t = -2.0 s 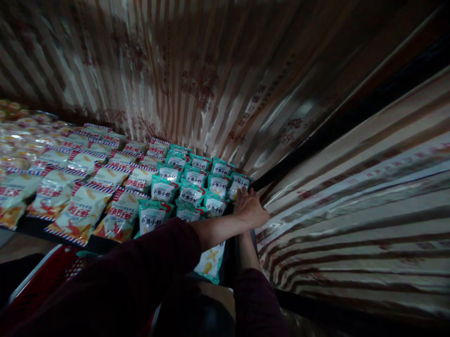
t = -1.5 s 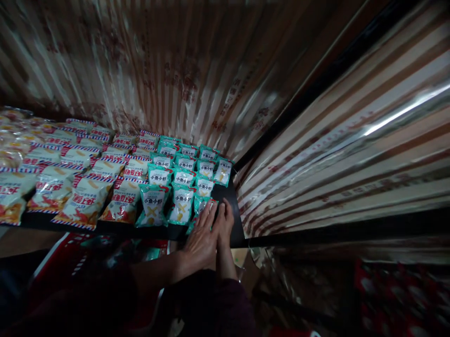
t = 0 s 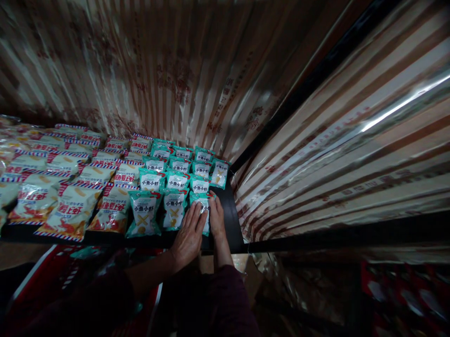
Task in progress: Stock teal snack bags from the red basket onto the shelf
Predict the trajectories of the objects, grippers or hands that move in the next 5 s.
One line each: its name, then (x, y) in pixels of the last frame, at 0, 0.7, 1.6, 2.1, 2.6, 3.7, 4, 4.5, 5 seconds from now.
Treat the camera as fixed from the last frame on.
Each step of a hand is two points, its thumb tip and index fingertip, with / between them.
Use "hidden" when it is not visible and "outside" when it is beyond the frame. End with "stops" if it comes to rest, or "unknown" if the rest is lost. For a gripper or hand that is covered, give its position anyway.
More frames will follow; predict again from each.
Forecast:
teal snack bag: hidden hidden (105, 275) (114, 269) (111, 276) (151, 241) (152, 242) (157, 227) (133, 237)
left hand: (195, 231)/(209, 212) (197, 231)/(209, 212) (100, 281)/(114, 273) unknown
right hand: (212, 198)/(209, 192) (219, 188)/(211, 184) (105, 271)/(105, 266) (113, 256)/(123, 246) (115, 277)/(125, 253) (162, 234)/(162, 232) (168, 231)/(165, 231) (152, 250)/(177, 229) (135, 266)/(149, 232)

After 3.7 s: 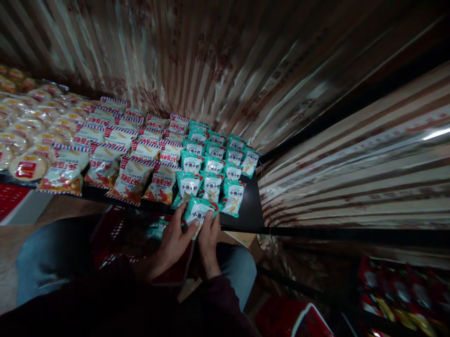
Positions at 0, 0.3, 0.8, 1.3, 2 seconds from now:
teal snack bag: (199, 216) (199, 216) (206, 207) (193, 212) (226, 219)
left hand: (194, 221)/(187, 205) (191, 224)/(189, 214) (193, 218)/(194, 205) (194, 214)/(196, 202) (214, 219)/(216, 207)
right hand: (210, 212)/(204, 210) (216, 211)/(206, 209) (205, 224)/(218, 210) (201, 234)/(208, 210) (216, 236)/(236, 217)

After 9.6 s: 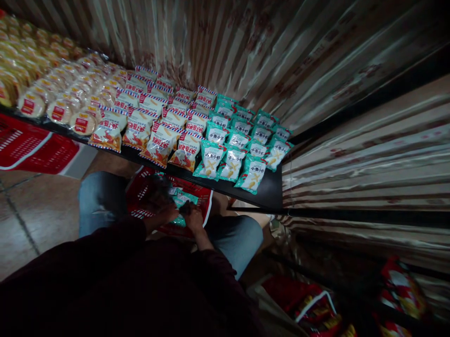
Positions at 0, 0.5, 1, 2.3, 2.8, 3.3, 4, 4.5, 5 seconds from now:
teal snack bag: (183, 204) (183, 203) (183, 205) (193, 212) (196, 204) (202, 204) (192, 204) (189, 205) (195, 207)
right hand: (186, 212)/(186, 204) (183, 214)/(180, 212) (192, 202)/(191, 201) (203, 195)/(201, 195) (208, 202)/(203, 197) (208, 203)/(207, 198) (203, 208)/(199, 199) (205, 211)/(200, 203) (208, 216)/(205, 207)

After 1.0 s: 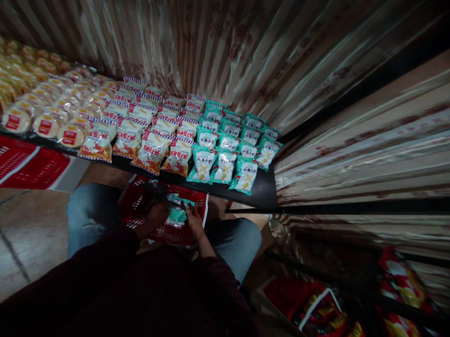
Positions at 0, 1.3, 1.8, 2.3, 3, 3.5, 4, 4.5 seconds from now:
teal snack bag: (179, 212) (188, 218) (190, 209) (196, 209) (187, 209) (183, 210) (189, 213) (200, 214)
right hand: (188, 207)/(187, 207) (197, 199)/(195, 200) (202, 207)/(197, 202) (202, 208)/(202, 202) (197, 213)/(193, 204) (199, 216)/(194, 208) (203, 221)/(199, 211) (195, 228)/(205, 212)

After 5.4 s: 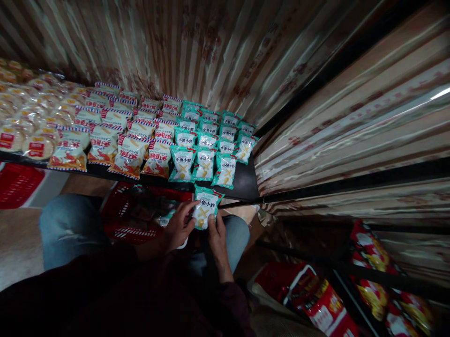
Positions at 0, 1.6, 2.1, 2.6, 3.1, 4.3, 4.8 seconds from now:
teal snack bag: (205, 208) (259, 169) (252, 159) (251, 158) (252, 158) (251, 162) (250, 162)
left hand: (193, 219)/(199, 203) (261, 179)/(256, 168) (260, 166)/(251, 157) (257, 162)/(245, 149) (254, 153)/(238, 147) (251, 141)/(239, 139) (249, 139)/(241, 138)
right hand: (212, 214)/(210, 203) (262, 177)/(263, 172) unknown

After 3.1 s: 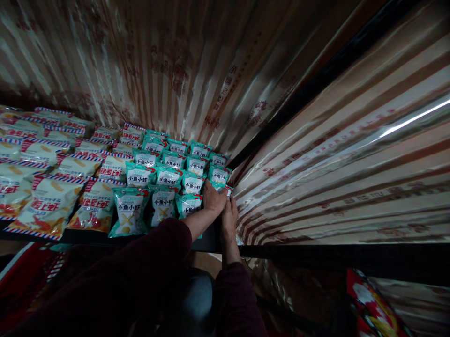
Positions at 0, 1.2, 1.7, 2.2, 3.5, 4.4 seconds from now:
teal snack bag: (189, 208) (189, 208) (189, 208) (189, 208) (194, 209) (197, 213)
left hand: (224, 189)/(207, 180) (220, 174)/(209, 170) (218, 172)/(211, 170) (224, 200)/(221, 183) (195, 224)/(194, 199) (199, 216)/(186, 193)
right hand: (228, 199)/(228, 193) (233, 195)/(231, 190) (232, 190)/(234, 186) (227, 196)/(237, 188) (183, 171)/(181, 168) (188, 174)/(187, 169)

